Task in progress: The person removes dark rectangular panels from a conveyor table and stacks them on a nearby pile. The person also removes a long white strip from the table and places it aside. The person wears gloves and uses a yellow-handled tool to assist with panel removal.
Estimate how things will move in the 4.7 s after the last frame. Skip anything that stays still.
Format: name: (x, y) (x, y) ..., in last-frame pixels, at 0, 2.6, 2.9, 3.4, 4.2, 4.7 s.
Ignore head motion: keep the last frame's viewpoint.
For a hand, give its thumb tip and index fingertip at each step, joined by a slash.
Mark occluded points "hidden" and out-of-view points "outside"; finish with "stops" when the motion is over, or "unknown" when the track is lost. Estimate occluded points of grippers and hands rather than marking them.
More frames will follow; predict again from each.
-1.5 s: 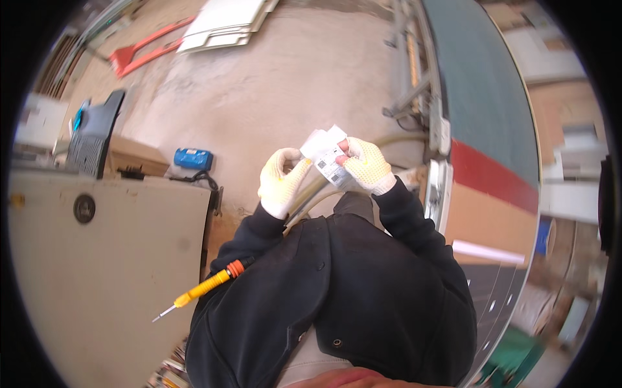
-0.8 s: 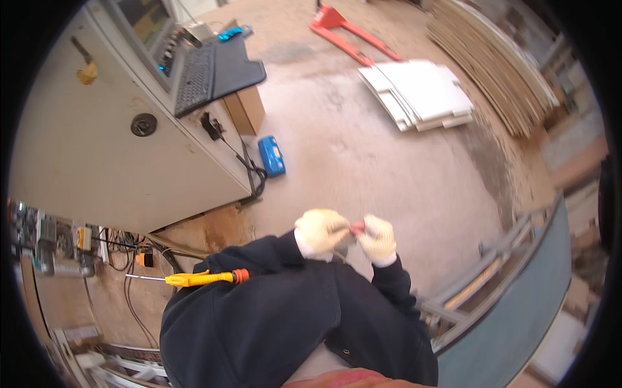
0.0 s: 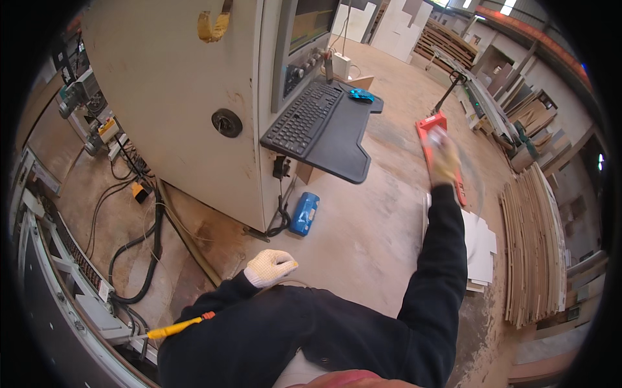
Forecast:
white label backing strip: (437, 139) (313, 128) (313, 128) hidden hidden hidden
yellow air blow gun: (173, 329) (203, 351) (184, 384) (137, 367) (97, 242) hidden
left hand: (296, 265)/(292, 268) (267, 231)/(273, 230) (172, 258)/(177, 256) (143, 274)/(148, 274) (97, 227)/(101, 229) (78, 222)/(79, 226)
right hand: (437, 147)/(439, 137) (289, 222)/(279, 217) (208, 306)/(198, 308) (144, 304)/(147, 302) (105, 219)/(104, 223) (108, 143)/(111, 135)

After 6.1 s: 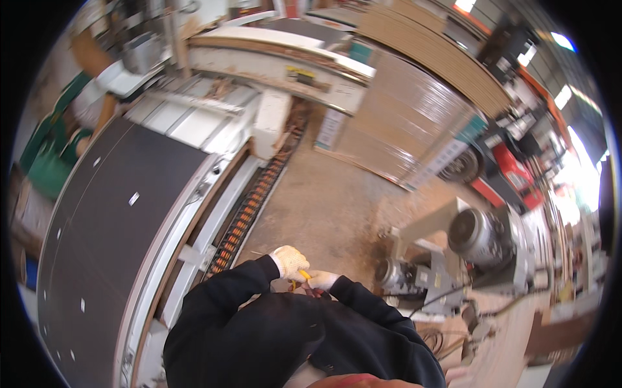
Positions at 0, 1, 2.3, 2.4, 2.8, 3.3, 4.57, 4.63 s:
yellow air blow gun: (305, 275) (276, 129) (313, 132) (307, 131) (297, 123) (349, 83) (383, 102) (384, 102)
left hand: (304, 281)/(298, 270) (282, 275)/(281, 280) (326, 251)/(323, 254) (322, 251)/(319, 255) (334, 253)/(334, 262) (339, 266)/(342, 271) (343, 223)/(338, 232) (343, 222)/(338, 231)
right hand: (303, 288)/(293, 282) (278, 139)/(279, 139) (323, 140)/(319, 134) (317, 137)/(314, 132) (306, 130)/(304, 123) (357, 94)/(358, 87) (386, 108)/(387, 107) (387, 108)/(388, 107)

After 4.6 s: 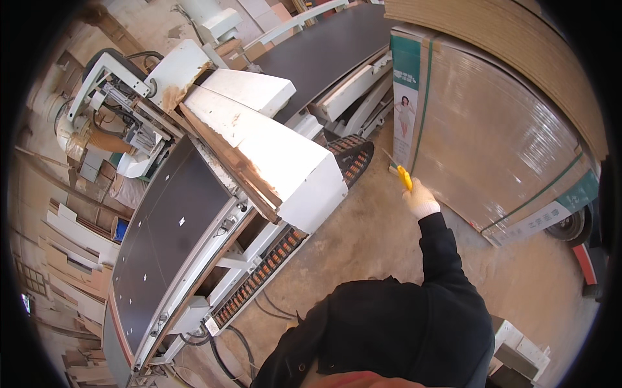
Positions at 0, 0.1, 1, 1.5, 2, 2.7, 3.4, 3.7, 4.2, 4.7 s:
yellow air blow gun: (404, 178) (407, 177) (409, 188) (411, 176) (406, 181) (427, 188) (400, 222) (366, 178) (343, 184) (318, 175)
left hand: (305, 315)/(306, 317) (306, 314)/(306, 316) (320, 307)/(320, 309) (327, 301)/(327, 303) (327, 312)/(327, 315) (349, 295)/(348, 299) (353, 278)/(353, 281) (337, 279)/(341, 282) (301, 323)/(302, 321) (215, 330)/(198, 330)
right hand: (404, 190)/(412, 185) (407, 190)/(416, 185) (409, 201)/(414, 196) (409, 188)/(415, 182) (408, 194)/(413, 188) (425, 194)/(431, 195) (408, 218)/(414, 219) (372, 190)/(374, 192) (349, 195)/(350, 195) (323, 185)/(325, 182)

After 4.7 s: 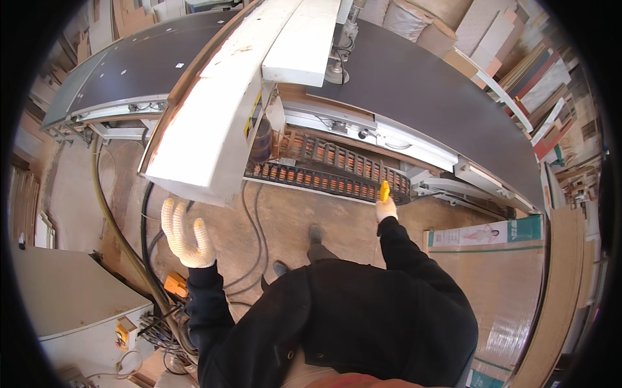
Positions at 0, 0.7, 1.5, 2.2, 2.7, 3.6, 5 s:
yellow air blow gun: (384, 191) (350, 150) (322, 147) (298, 146) (319, 156) (308, 138) (243, 106)
left hand: (194, 219)/(180, 204) (167, 167)/(156, 159) (142, 267)/(131, 269) (161, 334)/(158, 338) (173, 253)/(163, 248) (118, 179)/(113, 180) (132, 155)/(123, 150)
right hand: (377, 200)/(380, 199) (345, 157)/(344, 157) (319, 155)/(320, 156) (291, 155)/(293, 154) (313, 162)/(315, 163) (304, 145)/(309, 142) (241, 114)/(245, 112)

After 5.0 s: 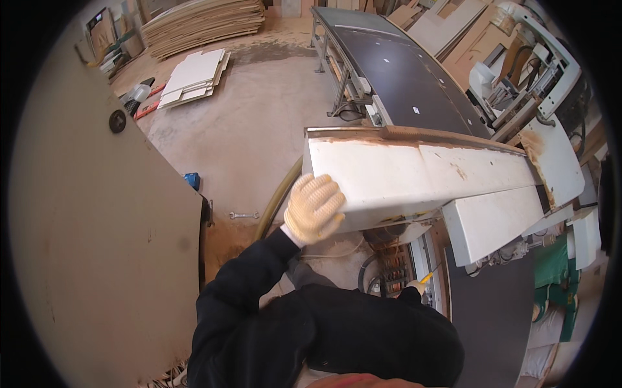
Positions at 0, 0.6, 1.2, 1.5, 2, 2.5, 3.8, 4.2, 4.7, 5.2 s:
yellow air blow gun: (426, 278) (415, 267) (410, 274) (373, 275) (307, 272) (361, 146) (353, 75) (354, 69) (356, 65) (362, 72)
medium dark rectangular panel: (369, 45) (369, 45) (369, 45) (369, 45) (369, 45) (369, 45) (369, 45) (365, 61) stops
left hand: (336, 218)/(340, 198) (328, 212)/(335, 198) (279, 172)/(285, 157) (239, 127)/(242, 118) (259, 120)/(262, 120) (218, 126)/(216, 126) (311, 78)/(309, 80) (349, 58)/(349, 56) (359, 63)/(358, 62) (364, 69)/(363, 69)
right hand: (417, 283)/(419, 284) (405, 268)/(406, 272) (400, 272)/(400, 276) (385, 283)/(385, 286) (304, 261)/(302, 269) (353, 142)/(352, 146) (349, 74)/(349, 77) (350, 68)/(351, 70) (352, 63)/(353, 66) (357, 71)/(358, 73)

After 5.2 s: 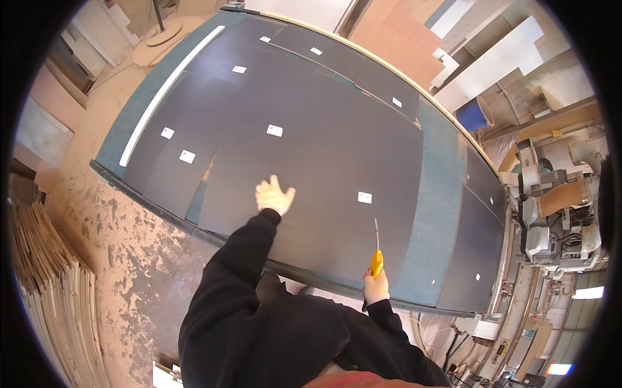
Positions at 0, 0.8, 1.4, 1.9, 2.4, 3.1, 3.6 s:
yellow air blow gun: (376, 264) (365, 252) (389, 274) (359, 343) (423, 374) outside outside
large dark rectangular panel: (345, 194) (365, 204) (377, 220) (385, 231) (416, 254) hidden hidden
medium dark rectangular panel: (253, 141) (267, 155) (268, 137) (268, 137) (268, 137) hidden hidden
left hand: (290, 190)/(272, 180) (235, 191)/(219, 188) (280, 242)/(274, 228) (313, 247)/(310, 241) (423, 317)/(421, 317) (418, 368)/(416, 364) (436, 373)/(436, 370)
right hand: (367, 274)/(369, 270) (353, 262)/(360, 256) (379, 280)/(383, 280) (355, 350)/(359, 343) (417, 377)/(419, 378) outside outside

